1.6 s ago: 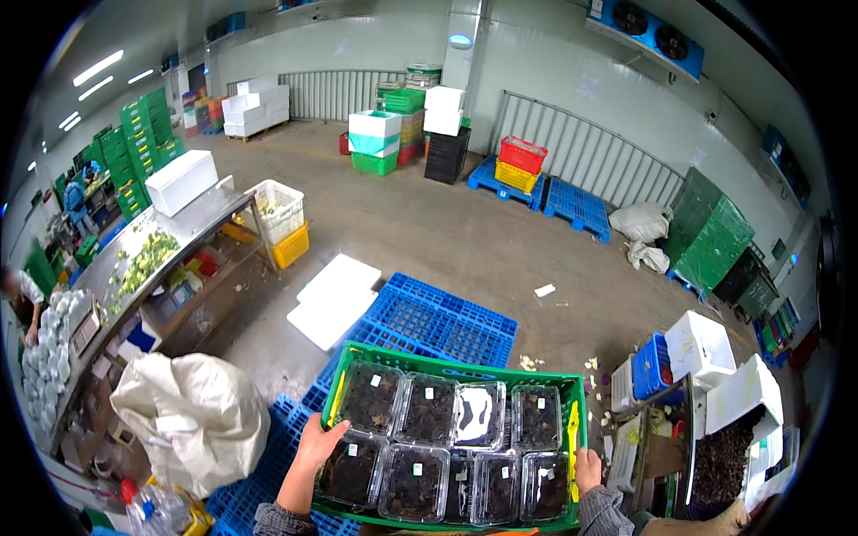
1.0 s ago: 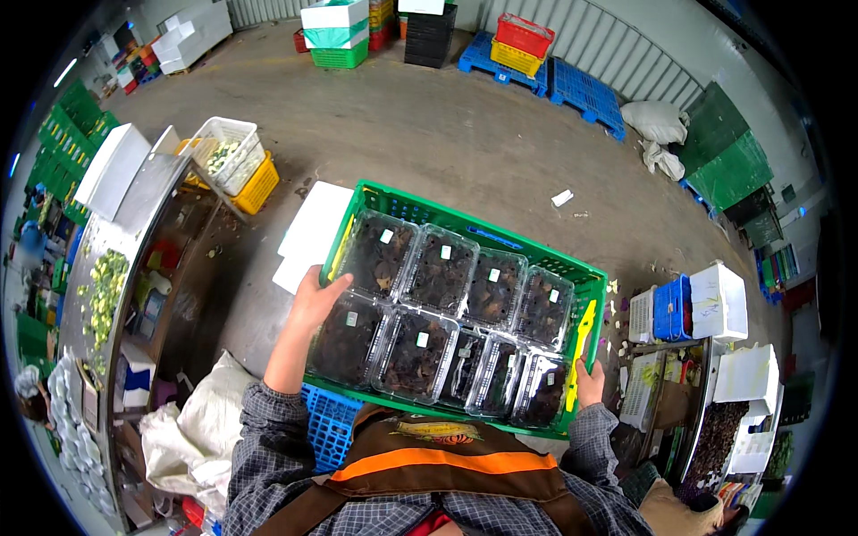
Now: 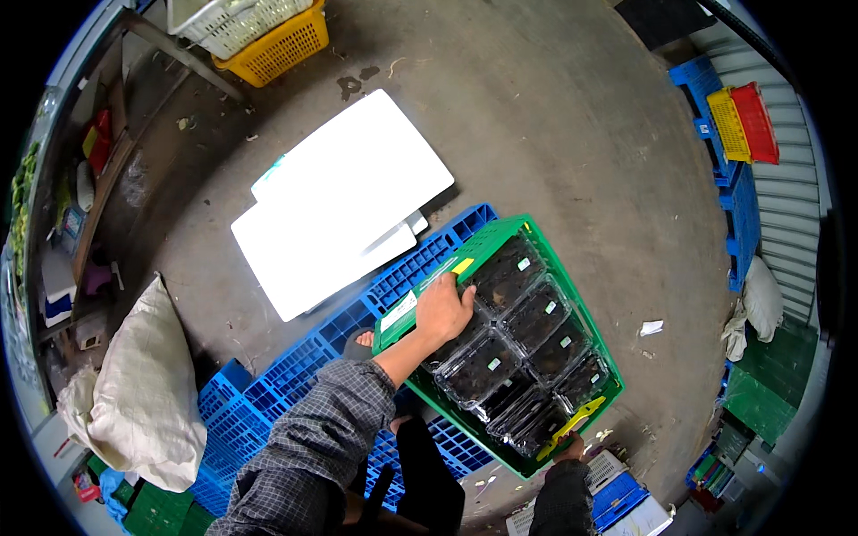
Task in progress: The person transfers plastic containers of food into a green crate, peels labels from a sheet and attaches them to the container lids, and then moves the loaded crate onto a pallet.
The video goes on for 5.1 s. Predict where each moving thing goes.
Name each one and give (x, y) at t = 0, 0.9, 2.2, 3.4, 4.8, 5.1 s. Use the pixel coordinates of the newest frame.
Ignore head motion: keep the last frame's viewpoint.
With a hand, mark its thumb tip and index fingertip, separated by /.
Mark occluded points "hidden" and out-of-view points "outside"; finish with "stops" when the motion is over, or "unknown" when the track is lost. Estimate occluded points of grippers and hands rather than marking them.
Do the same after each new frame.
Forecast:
green crate loaded with food containers: (507, 346) (480, 312) (494, 308) stops
small white paper slip: hidden hidden hidden (403, 378) (496, 518) outside
left hand: (471, 289)/(451, 284) (431, 242)/(421, 244) (346, 242)/(344, 242) (400, 366)/(401, 365) (512, 514)/(508, 497) outside
right hand: (573, 429)/(569, 431) (539, 377)/(531, 382) (534, 368)/(547, 360) (460, 394)/(481, 383) (501, 515)/(495, 515) outside

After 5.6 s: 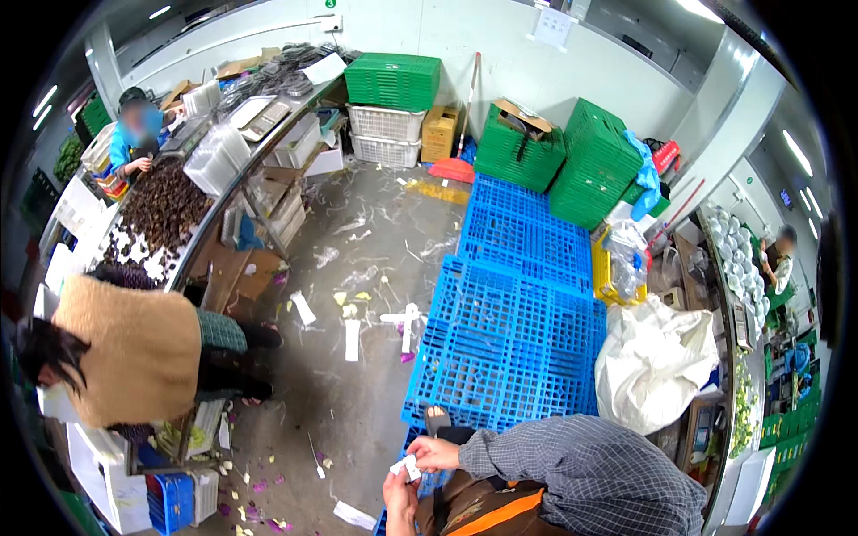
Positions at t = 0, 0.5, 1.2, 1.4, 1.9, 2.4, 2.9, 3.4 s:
small white paper slip: (405, 468) (362, 305) (321, 216) (286, 198) hidden hidden hidden hidden
left hand: (403, 469)/(405, 461) (353, 296)/(364, 303) (316, 215)/(315, 217) (285, 204)/(285, 203) (326, 151)/(325, 156) (361, 84)/(360, 86) (393, 66)/(392, 64) (381, 53)/(383, 56)
right hand: (413, 465)/(407, 454) (372, 299)/(372, 296) (372, 181)/(373, 182) (377, 164)/(379, 168) (368, 98)/(367, 106) (400, 69)/(404, 69) (410, 40)/(410, 38) (420, 72)/(420, 70)

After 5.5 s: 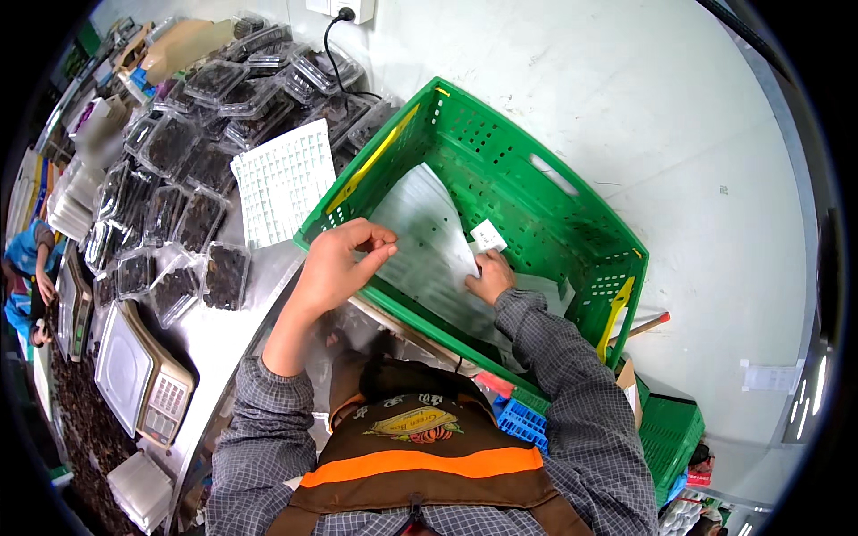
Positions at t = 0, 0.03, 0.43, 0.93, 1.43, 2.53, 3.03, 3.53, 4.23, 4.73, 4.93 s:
translucent white liner sheet: (432, 248) (433, 247) (354, 207) (267, 462) hidden hidden hidden hidden hidden hidden hidden
clear container of dark mushrooms: (225, 276) (225, 276) (225, 276) (225, 276) (225, 276) (219, 236) (209, 208) (225, 220) (212, 193) (542, 204) (528, 221)
clear container of dark mushrooms: (174, 293) (174, 293) (174, 293) (174, 293) (174, 293) (158, 246) (181, 203) (196, 226) (167, 202) (456, 144) (467, 172)
clear container of dark mushrooms: (200, 221) (200, 221) (200, 221) (200, 221) (200, 221) (200, 221) (199, 229) (207, 254) (185, 236) (495, 229) (503, 238)
clear container of dark mushrooms: (162, 214) (162, 214) (162, 214) (162, 214) (162, 214) (162, 214) (180, 224) (198, 254) (170, 240) (407, 187) (428, 204)
left hand: (389, 249)/(387, 240) (392, 247)/(390, 238) (337, 286)/(355, 262) (296, 451)/(300, 447) (237, 419)/(243, 414) (150, 255)/(148, 263) (180, 199)/(170, 199) (182, 220)/(186, 236) (153, 215)/(163, 210) (440, 137)/(441, 122) (460, 164)/(449, 154)
right hand: (469, 271)/(479, 263) (476, 264)/(486, 258) (438, 222)/(426, 186) (312, 437)/(314, 426) (285, 381)/(288, 369) (245, 235)/(240, 234) (220, 201)/(241, 200) (235, 209)/(237, 220) (235, 196)/(230, 194) (560, 218)/(541, 206) (541, 227)/(527, 221)

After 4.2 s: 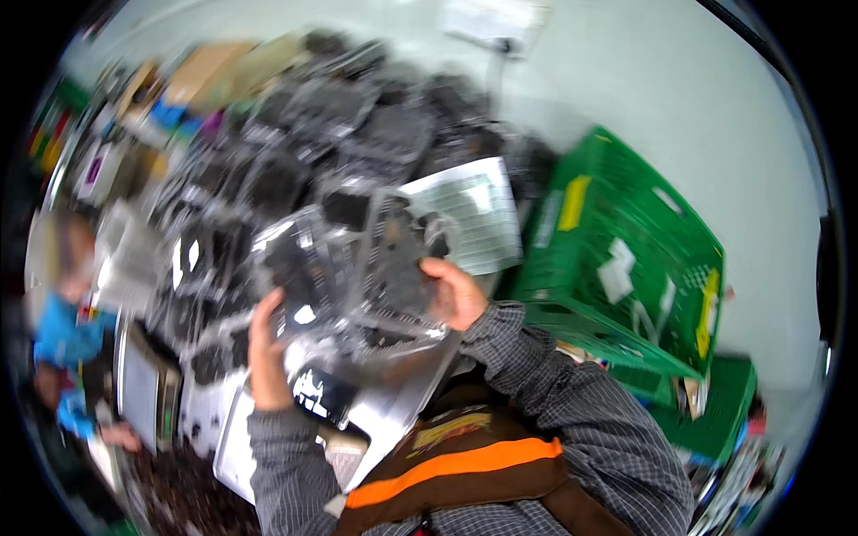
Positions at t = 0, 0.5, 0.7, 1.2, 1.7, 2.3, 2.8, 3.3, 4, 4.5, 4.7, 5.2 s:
clear container of dark mushrooms: (402, 261) (683, 238) (648, 237) (624, 241) (661, 259) (660, 260) (660, 260) (660, 260) hidden hidden hidden hidden
clear container of dark mushrooms: (298, 272) (637, 199) (608, 204) (592, 206) (632, 202) (670, 277) (679, 276) (679, 276) hidden hidden hidden hidden
clear container of dark mushrooms: (389, 322) (670, 270) (640, 258) (617, 236) (651, 242) (651, 242) (651, 242) (651, 242) hidden hidden hidden hidden
clear container of dark mushrooms: (308, 315) (611, 240) (585, 236) (563, 228) (600, 234) (586, 212) (586, 204) (611, 217) hidden hidden hidden hidden
translucent plastic strip: (650, 318) (650, 318) (650, 318) (650, 318) (650, 318) (650, 318) (632, 323) (716, 313) (561, 390) (411, 487) hidden hidden
clear container of dark mushrooms: (322, 393) (322, 393) (322, 393) (322, 393) (322, 393) (322, 393) (322, 393) (322, 393) (322, 393) (322, 393) (322, 393) (290, 361)
left hand: (280, 292)/(289, 282) (639, 201)/(611, 172) (609, 200)/(584, 184) (584, 209)/(561, 190) (622, 196)/(607, 194) (589, 274)/(578, 207) (592, 243)/(580, 191) (625, 209)/(617, 184) (544, 389)/(538, 383) (401, 487)/(400, 485) (365, 479)/(362, 474) (274, 511)/(272, 509)
right hand: (436, 262)/(418, 258) (687, 244)/(671, 234) (654, 240)/(640, 234) (640, 243)/(634, 242) (670, 241)/(669, 230) (675, 277)/(690, 265) (630, 345)/(634, 339) (745, 330)/(742, 322) (569, 369)/(567, 361) (476, 409)/(467, 398) (386, 374)/(389, 361) (310, 329)/(309, 311)

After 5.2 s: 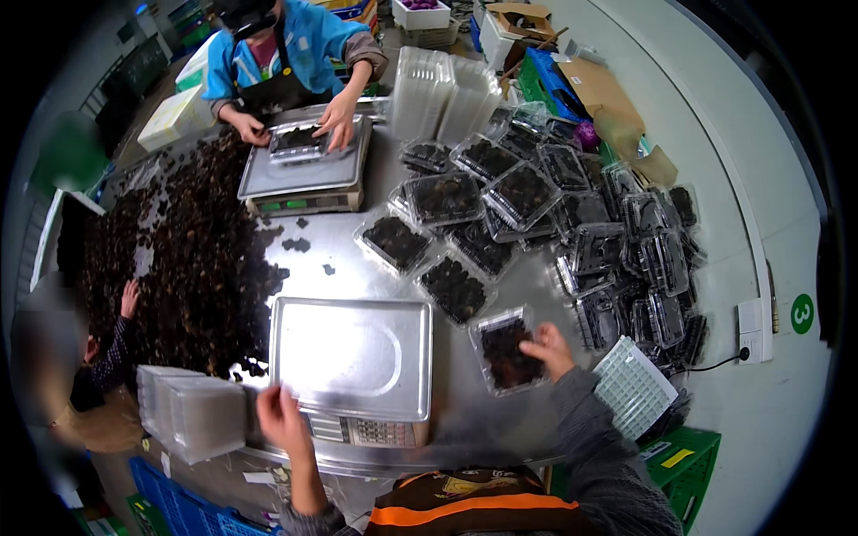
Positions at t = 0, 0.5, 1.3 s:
clear container of dark mushrooms: (508, 351) (457, 285) (466, 296)
clear container of dark mushrooms: (395, 241) (385, 245) (546, 212)
left hand: (286, 391)/(283, 384) (371, 231)/(367, 237) (556, 191)/(528, 186)
right hand: (519, 343)/(525, 331) (464, 283)/(474, 278) (443, 283)/(444, 256)

